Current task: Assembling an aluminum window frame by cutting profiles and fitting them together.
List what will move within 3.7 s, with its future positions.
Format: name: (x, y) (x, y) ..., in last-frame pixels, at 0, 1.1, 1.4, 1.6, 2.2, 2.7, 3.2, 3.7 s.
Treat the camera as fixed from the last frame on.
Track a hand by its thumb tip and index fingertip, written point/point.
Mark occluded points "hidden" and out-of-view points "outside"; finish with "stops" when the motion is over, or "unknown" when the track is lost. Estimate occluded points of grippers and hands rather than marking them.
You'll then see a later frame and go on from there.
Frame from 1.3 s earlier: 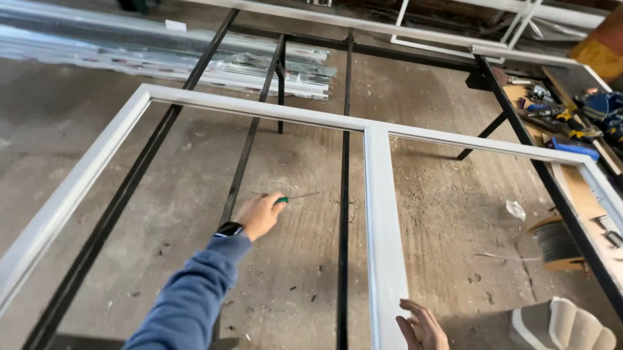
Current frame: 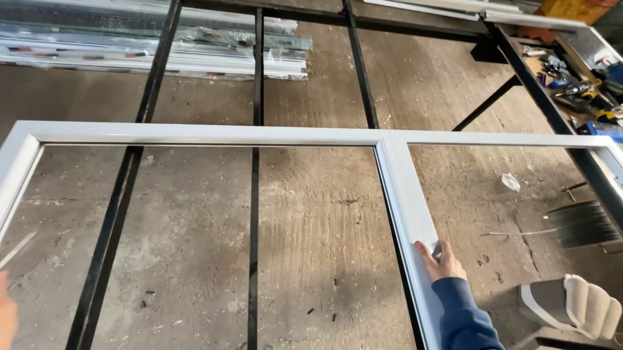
green-handled screwdriver: (8, 259) (356, 168) (356, 164) (356, 166) (354, 161) (354, 157) (348, 174) (388, 144)
white window frame with central mullion: (413, 219) (406, 202) (405, 202) (406, 202) (406, 202) (406, 203) (406, 206) (398, 205)
left hand: (5, 279)/(7, 257) (352, 173)/(353, 167) (351, 171)/(352, 163) (353, 172)/(353, 164) (340, 169)/(350, 160) (340, 163)/(353, 154) (344, 172)/(343, 165) (377, 144)/(382, 135)
right hand: (417, 245)/(438, 244) (400, 231)/(434, 213) (399, 230)/(432, 213) (401, 229)/(432, 212) (399, 228)/(432, 212) (400, 228)/(433, 211) (401, 227)/(432, 211) (400, 226)/(428, 211)

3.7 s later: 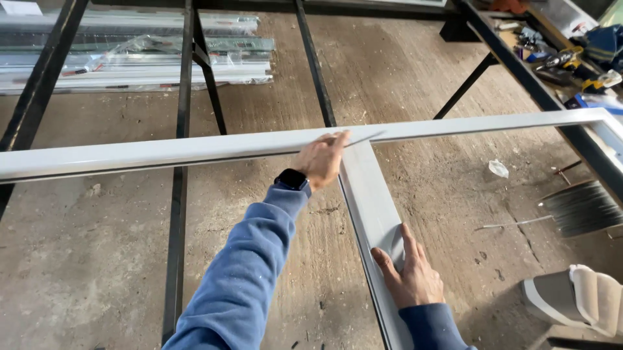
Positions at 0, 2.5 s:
white window frame with central mullion: (377, 214) outside
left hand: (336, 145)/(341, 134) outside
right hand: (377, 250)/(410, 223) outside

